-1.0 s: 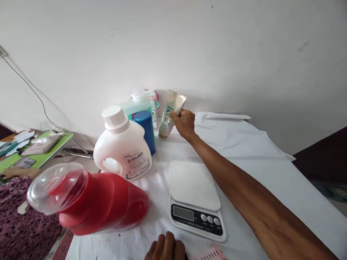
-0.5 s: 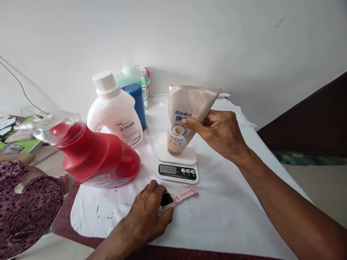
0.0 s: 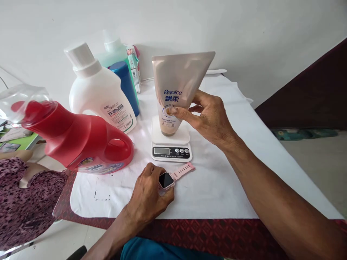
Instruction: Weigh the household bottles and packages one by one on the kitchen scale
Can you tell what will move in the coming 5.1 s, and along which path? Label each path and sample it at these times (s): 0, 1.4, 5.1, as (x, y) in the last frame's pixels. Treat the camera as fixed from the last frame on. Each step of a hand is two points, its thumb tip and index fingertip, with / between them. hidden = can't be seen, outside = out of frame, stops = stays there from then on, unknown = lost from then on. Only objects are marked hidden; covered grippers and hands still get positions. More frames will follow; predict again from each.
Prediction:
beige Rejoice conditioner tube: (175, 92) (180, 52) (180, 52)
pink smartwatch: (167, 180) (173, 185) hidden
left hand: (167, 185)/(168, 178) (178, 189)/(176, 180) unknown
right hand: (169, 109)/(172, 102) (202, 118)/(198, 119) (116, 90)/(127, 78)

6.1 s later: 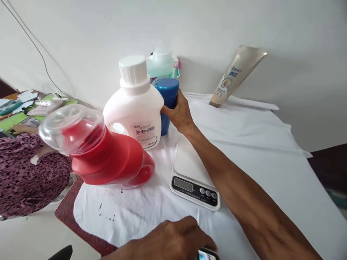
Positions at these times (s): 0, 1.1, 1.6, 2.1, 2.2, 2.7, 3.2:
pink smartwatch: (207, 255) (191, 244) (186, 230) (194, 233) stops
blue shampoo bottle: (166, 103) (226, 145) stops
left hand: outside/(220, 257) outside outside/(225, 253) (186, 203)/(173, 206) (185, 202)/(170, 208) (180, 205)/(172, 205) (181, 207)/(172, 207)
right hand: (153, 103)/(164, 94) (228, 143)/(243, 124) (228, 146)/(244, 123) (296, 166)/(262, 154) (288, 170)/(257, 161) (256, 170)/(240, 171) (249, 177)/(237, 165)

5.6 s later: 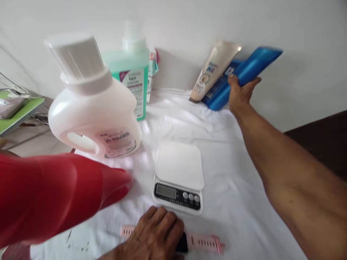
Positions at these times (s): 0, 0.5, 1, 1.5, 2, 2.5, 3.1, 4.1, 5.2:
red OMO detergent jug: (60, 191) (60, 191) (60, 191) (73, 180) (74, 187) (34, 242) (226, 147) (223, 141) (223, 141)
left hand: (183, 249)/(182, 225) outside/(179, 232) outside (71, 214)/(54, 183) (80, 214)/(39, 186) outside (243, 189)/(197, 131) (149, 176)/(151, 153) (143, 167)/(147, 162)

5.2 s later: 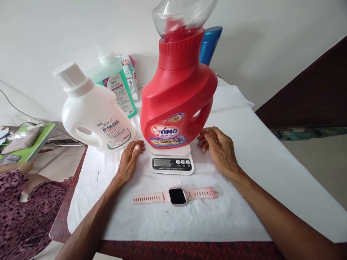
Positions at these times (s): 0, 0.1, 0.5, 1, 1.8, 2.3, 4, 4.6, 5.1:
red OMO detergent jug: (176, 103) (176, 103) (176, 103) (171, 106) (218, 66) (210, 67) (217, 63) stops
white detergent jug: (98, 116) (98, 116) (98, 116) (98, 116) (98, 116) (98, 116) (96, 124) (138, 85) (176, 98)
left hand: (137, 145)/(144, 144) (138, 145)/(144, 144) (138, 145)/(143, 145) (138, 143)/(144, 144) (141, 144)/(146, 144) (142, 144)/(146, 145) (81, 122)/(81, 139) (105, 87)/(100, 121) (161, 95)/(138, 122)
right hand: (202, 129)/(199, 136) (202, 129)/(199, 136) (223, 109)/(212, 107) (202, 85)/(208, 106) (236, 51)/(239, 74) (224, 59)/(229, 67) (200, 141)/(209, 158) (206, 133)/(209, 152) (213, 131)/(214, 151)

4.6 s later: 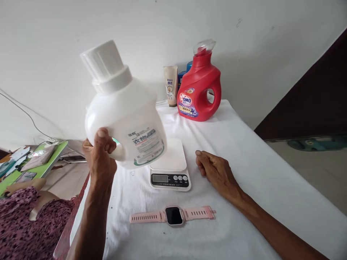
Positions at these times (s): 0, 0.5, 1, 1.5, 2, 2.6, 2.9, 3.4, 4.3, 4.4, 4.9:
white detergent jug: (127, 119) (159, 124) (158, 124) (158, 124) (158, 124) (193, 90) (227, 93) (222, 93) (211, 93) stops
clear jug of green liquid: (113, 113) (113, 113) (113, 113) (113, 113) (113, 113) (113, 113) (113, 113) (113, 113) (115, 118) (115, 119) (102, 147)
left hand: (103, 125)/(102, 144) (144, 124)/(132, 142) (120, 143)/(130, 154) (130, 149)/(132, 161) unknown
right hand: (195, 150)/(202, 167) (200, 148)/(206, 167) (197, 147)/(202, 166) (195, 148)/(201, 166) (197, 147)/(201, 166) (225, 140)/(219, 162) (226, 140)/(222, 161) (218, 140)/(219, 160) (203, 144)/(207, 164) (205, 142)/(208, 163) (208, 144)/(211, 165)

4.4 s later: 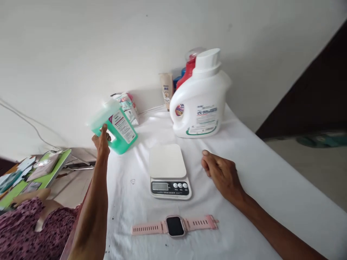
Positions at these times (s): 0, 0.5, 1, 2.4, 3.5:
clear jug of green liquid: (115, 128) (102, 158) (142, 136) (160, 130) hidden
left hand: (106, 123)/(104, 133) (89, 154)/(83, 172) (123, 136)/(117, 155) (127, 150)/(129, 165) unknown
right hand: (203, 150)/(209, 171) (206, 152)/(211, 173) (215, 149)/(217, 171) (208, 147)/(213, 169) (198, 187)/(215, 207)

